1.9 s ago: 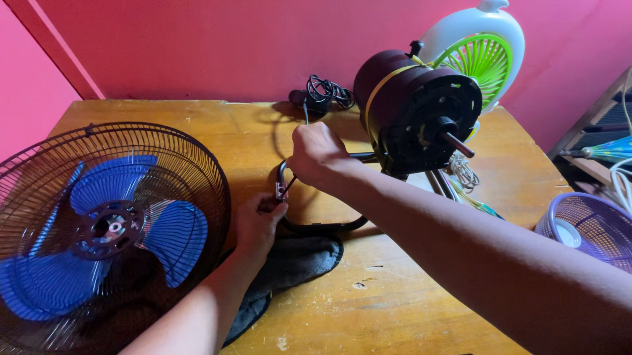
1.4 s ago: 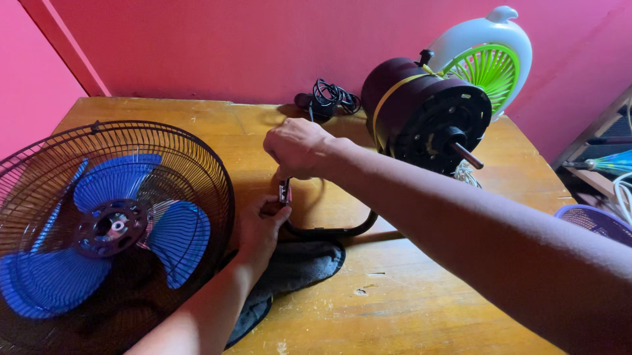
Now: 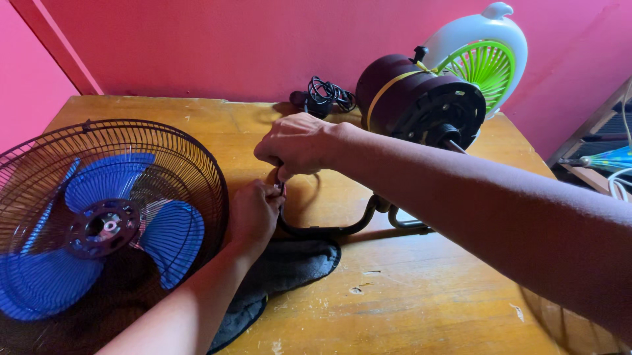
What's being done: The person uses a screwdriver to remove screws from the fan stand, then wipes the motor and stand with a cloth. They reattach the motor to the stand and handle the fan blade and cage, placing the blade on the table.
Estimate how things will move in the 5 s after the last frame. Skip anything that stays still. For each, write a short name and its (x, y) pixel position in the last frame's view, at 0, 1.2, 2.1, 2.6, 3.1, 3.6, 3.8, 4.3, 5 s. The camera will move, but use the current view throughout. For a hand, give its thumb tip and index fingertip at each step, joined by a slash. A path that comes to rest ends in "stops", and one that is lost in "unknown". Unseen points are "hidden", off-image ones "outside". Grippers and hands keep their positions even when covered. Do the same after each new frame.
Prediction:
right hand: (280, 185)/(282, 164) (261, 161)/(286, 149) (280, 166)/(300, 158) (282, 173)/(293, 158) (285, 176)/(284, 167) (264, 182)/(258, 158) (272, 161)/(293, 165) (272, 186)/(284, 160) (271, 174)/(282, 159)

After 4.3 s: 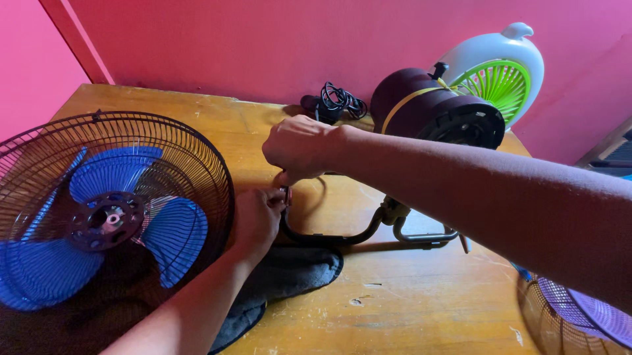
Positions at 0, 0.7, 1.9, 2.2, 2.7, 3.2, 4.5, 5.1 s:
black-handled screwdriver: (295, 174) (292, 182) (291, 185) (290, 186) hidden hidden (406, 291) (504, 317)
left hand: (284, 200)/(286, 194) (289, 201)/(288, 194) (290, 199)/(288, 192) (290, 200)/(289, 193) (289, 200)/(288, 193) (292, 203)/(287, 202) (340, 227)/(340, 223) (450, 289)/(448, 279)
right hand: (283, 187)/(297, 162) (283, 175)/(295, 161) (266, 184)/(255, 151) (278, 176)/(249, 151) (285, 178)/(262, 151) (332, 183)/(324, 155) (424, 279)/(402, 284) (480, 305)/(482, 312)

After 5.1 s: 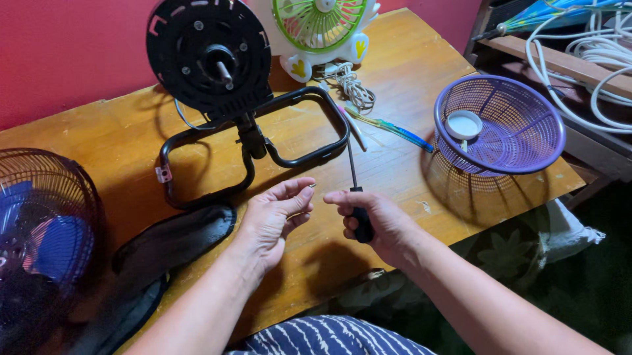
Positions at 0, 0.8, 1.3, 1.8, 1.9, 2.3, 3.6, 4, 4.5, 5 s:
black-handled screwdriver: (357, 197) (395, 149) (398, 141) (395, 169) (396, 167) (390, 163) (392, 166) (390, 167) stops
grey and yellow cloth: (148, 264) (148, 264) (148, 264) (148, 264) (148, 264) (148, 264) (140, 288) (135, 291) (205, 265) (189, 243)
left hand: (308, 193)/(310, 185) (346, 189)/(345, 180) (330, 200)/(330, 194) (328, 200)/(330, 195) (330, 200)/(332, 195) (280, 196)/(280, 190) (211, 233)/(193, 230) (212, 211)/(201, 224) (205, 191)/(208, 200) (191, 205)/(156, 181)
right hand: (331, 196)/(340, 201) (388, 157)/(396, 158) (393, 147)/(400, 142) (392, 178)/(405, 170) (391, 175)/(404, 165) (386, 170)/(400, 160) (381, 176)/(404, 162) (348, 176)/(356, 162) (225, 208)/(226, 186) (171, 163)/(161, 143)

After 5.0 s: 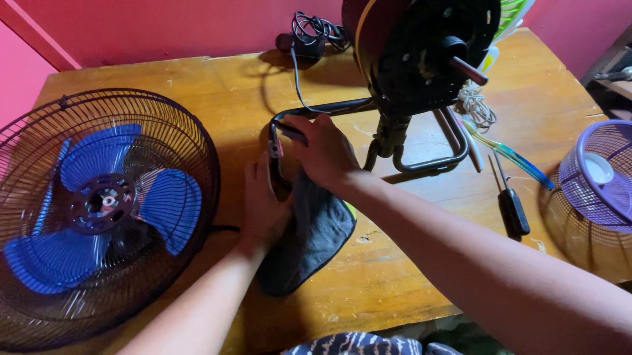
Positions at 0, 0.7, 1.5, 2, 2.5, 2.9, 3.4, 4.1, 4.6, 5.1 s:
grey and yellow cloth: (311, 229) (298, 247) (314, 253) (316, 256) (316, 255) (319, 267) (319, 255) (373, 250) (394, 235) (401, 243)
small pink metal clip: (275, 148) (275, 148) (275, 148) (278, 145) (279, 136) (276, 137) (281, 134) stops
left hand: (297, 186)/(270, 154) (294, 186)/(270, 149) (297, 184)/(272, 152) (290, 157)/(268, 136) (285, 153)/(268, 144) (282, 158)/(270, 139) (289, 169)/(275, 149) (302, 173)/(270, 146) (296, 174)/(267, 154) (296, 177)/(268, 156)
right hand: (297, 141)/(289, 117) (280, 174)/(285, 169) (343, 193)/(339, 172) (345, 196)/(341, 167) (345, 196)/(343, 168) (336, 209)/(327, 176) (351, 196)/(350, 164) (402, 185)/(415, 151) (432, 181)/(439, 145) (436, 186)/(455, 151)

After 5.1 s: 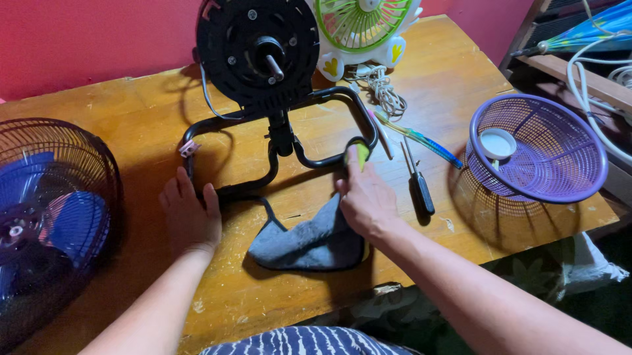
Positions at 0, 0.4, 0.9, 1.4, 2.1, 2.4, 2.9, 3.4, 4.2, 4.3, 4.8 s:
black-handled screwdriver: (418, 178) (418, 177) (414, 191) (270, 199) (236, 169) (253, 181) (246, 188) (226, 158) (224, 146) (224, 148) (224, 165)
left hand: (210, 186)/(180, 170) (212, 186)/(182, 169) (202, 178)/(173, 165) (194, 159)/(180, 149) (191, 154)/(185, 152) (198, 166)/(184, 161) (176, 174)/(172, 158) (182, 158)/(174, 154) (186, 158)/(179, 155) stops
right hand: (338, 178)/(354, 141) (406, 183)/(435, 164) (408, 205)/(427, 202) (264, 213)/(279, 206) (231, 171)/(250, 177) (249, 183)/(267, 189) (238, 191)/(258, 195) (217, 158)/(237, 163) (216, 146)/(232, 148) (215, 149)/(233, 149) (216, 166)/(236, 166)

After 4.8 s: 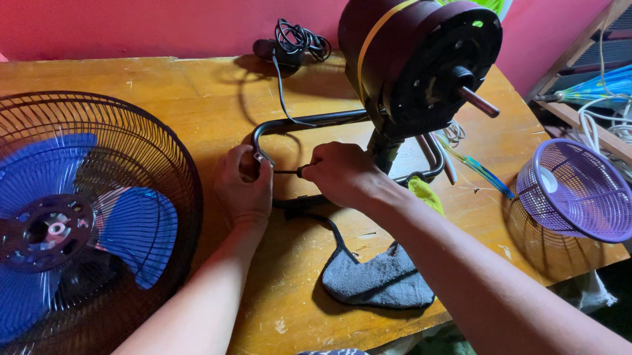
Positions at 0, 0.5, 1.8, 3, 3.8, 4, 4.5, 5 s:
black-handled screwdriver: (301, 172) (309, 168) (347, 169) (278, 143) (274, 145) (275, 144) (270, 139) (267, 138)
right hand: (303, 173)/(316, 175) (310, 168)/(321, 171) (351, 169)/(354, 173) (280, 141)/(287, 139) (277, 142)/(284, 138) (279, 139)/(285, 137) (277, 139)/(278, 134) (274, 138)/(271, 133)

